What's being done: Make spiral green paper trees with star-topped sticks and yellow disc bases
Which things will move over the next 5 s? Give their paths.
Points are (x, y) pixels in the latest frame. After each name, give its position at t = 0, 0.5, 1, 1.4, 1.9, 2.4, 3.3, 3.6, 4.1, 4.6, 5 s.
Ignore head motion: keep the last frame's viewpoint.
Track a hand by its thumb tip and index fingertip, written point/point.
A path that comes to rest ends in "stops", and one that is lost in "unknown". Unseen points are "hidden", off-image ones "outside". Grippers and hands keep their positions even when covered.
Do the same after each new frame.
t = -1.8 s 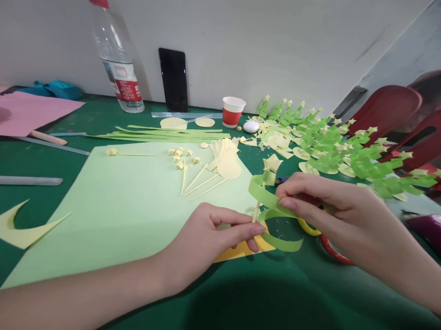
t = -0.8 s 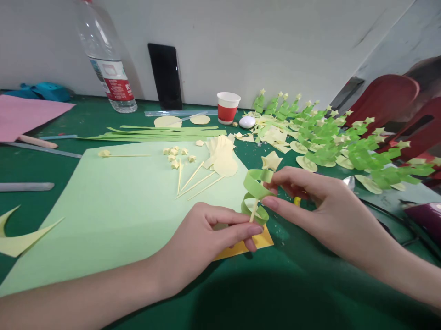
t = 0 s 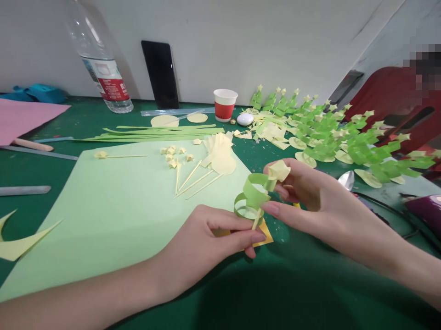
green paper spiral tree on star-topped stick: (258, 195) (261, 198) (262, 199) (263, 200) (262, 199) (262, 199) (257, 187) (280, 169) (265, 177) (262, 183) (257, 192)
left hand: (263, 234)/(264, 264) (266, 239)/(264, 268) (265, 237)/(262, 266) (266, 240)/(263, 269) (266, 240)/(263, 269) (266, 240)/(265, 272) (260, 234)/(264, 247) (255, 211)/(225, 218) (239, 204)/(241, 228) (253, 224)/(261, 230) (259, 231)/(250, 263)
right hand: (259, 203)/(265, 189) (260, 204)/(258, 172) (273, 199)/(281, 179) (272, 203)/(282, 184) (272, 204)/(279, 177) (275, 203)/(282, 176) (251, 217)/(254, 227) (269, 201)/(273, 208) (260, 203)/(264, 214) (258, 206)/(264, 221) (251, 218)/(254, 228)

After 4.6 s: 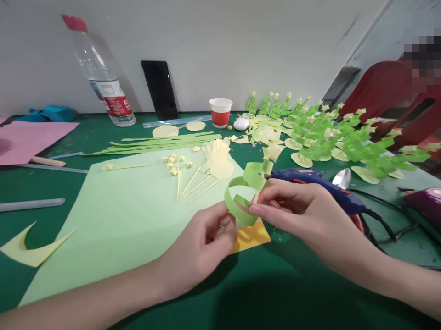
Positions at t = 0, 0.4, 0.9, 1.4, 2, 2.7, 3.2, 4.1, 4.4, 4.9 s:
green paper spiral tree on star-topped stick: (252, 186) (248, 194) (245, 197) (251, 201) (248, 197) (250, 198) (247, 196) (251, 197) stops
left hand: (246, 224)/(254, 229) (252, 231)/(244, 260) (254, 227)/(242, 266) (254, 235)/(245, 274) (256, 229)/(245, 268) (257, 232)/(245, 271) (254, 230)/(244, 268) stops
right hand: (248, 208)/(255, 221) (242, 219)/(246, 227) (262, 187)/(257, 193) (260, 187)/(265, 202) (261, 187)/(260, 195) (261, 183)/(275, 208) (258, 179)/(268, 198) (262, 187)/(271, 206) (261, 186)/(260, 200) (262, 187)/(271, 202)

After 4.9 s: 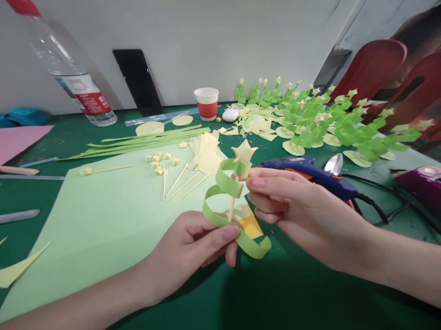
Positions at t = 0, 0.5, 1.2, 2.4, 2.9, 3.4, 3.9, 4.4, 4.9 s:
green paper spiral tree on star-topped stick: (233, 194) (233, 194) (226, 193) (224, 191) (227, 190) (227, 190) (222, 184) (220, 181) (214, 182)
blue hot glue gun: (317, 174) (317, 174) (317, 174) (317, 174) (317, 174) (317, 174) (303, 168) (320, 138) (309, 160)
left hand: (241, 227)/(230, 273) (240, 228)/(229, 273) (238, 220)/(227, 270) (240, 215)/(225, 265) (240, 221)/(230, 260) (238, 220)/(229, 265) (234, 214)/(226, 260) (227, 211)/(227, 250) (221, 207)/(215, 247)
right hand: (244, 182)/(253, 199) (243, 172)/(255, 196) (316, 89)/(317, 98) (255, 145)/(275, 172) unknown

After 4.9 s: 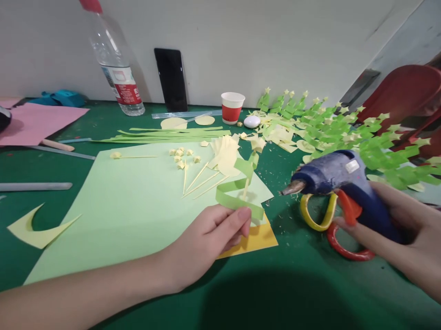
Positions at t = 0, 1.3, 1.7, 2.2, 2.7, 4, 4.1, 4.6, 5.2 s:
blue hot glue gun: (339, 178) (338, 179) (332, 180) (333, 178) (334, 181) (324, 182) stops
left hand: (250, 209)/(241, 247) (253, 221)/(246, 262) (255, 223)/(247, 265) (255, 223)/(248, 264) (255, 222)/(246, 263) (257, 217)/(247, 263) (257, 217)/(247, 263) (262, 218)/(251, 255) (265, 229)/(260, 263)
right hand: (329, 219)/(332, 196) (318, 219)/(339, 203) (316, 216)/(336, 205) (319, 215)/(334, 205) (322, 215)/(337, 204) (320, 192)/(326, 188) (318, 203)/(309, 200) (279, 206)/(277, 225) (272, 202)/(277, 222)

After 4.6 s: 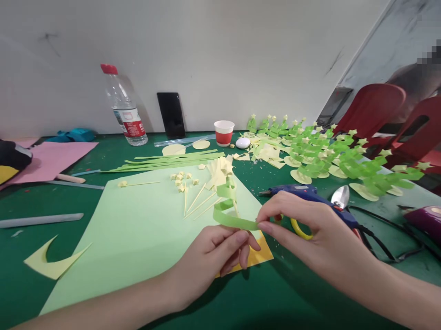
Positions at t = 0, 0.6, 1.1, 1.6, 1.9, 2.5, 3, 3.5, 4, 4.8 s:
green paper spiral tree on star-topped stick: (230, 199) (240, 204) (241, 204) (242, 204) (241, 204) (245, 209) (250, 209) (255, 212) (255, 217) (264, 209)
left hand: (251, 232)/(245, 266) (254, 242)/(252, 273) (252, 242)/(252, 273) (252, 244)/(252, 274) (253, 242)/(253, 273) (253, 249)/(248, 281) (254, 253)/(249, 287) (258, 256)/(251, 286) (251, 241)/(250, 285) (248, 248)/(245, 268)
right hand: (262, 221)/(261, 237) (255, 218)/(261, 235) (255, 217)/(259, 231) (258, 220)/(260, 233) (254, 219)/(256, 221) (251, 226)/(264, 227) (268, 202)/(266, 197) (262, 201)/(266, 207) (266, 210)/(272, 216) (270, 200)/(283, 210)

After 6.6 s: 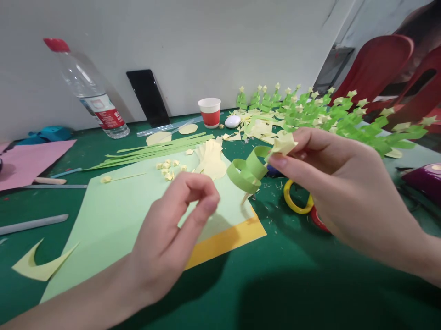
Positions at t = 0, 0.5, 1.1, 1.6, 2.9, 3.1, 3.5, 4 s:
green paper spiral tree on star-topped stick: (256, 168) (257, 165) (248, 169) (240, 165) (226, 163) (211, 155) (202, 150) (211, 157)
left hand: (205, 196)/(212, 209) (239, 224)/(239, 216) (238, 213)/(234, 254) (240, 211)/(239, 252) (227, 209)/(239, 236) (217, 199)/(230, 224) (208, 193)/(222, 220) (213, 199)/(225, 227)
right hand: (270, 159)/(281, 169) (266, 158)/(279, 166) (260, 167)/(262, 166) (264, 152)/(261, 157) (257, 235)/(239, 252) (270, 182)/(267, 203) (318, 103)/(321, 114) (258, 161)/(244, 140)

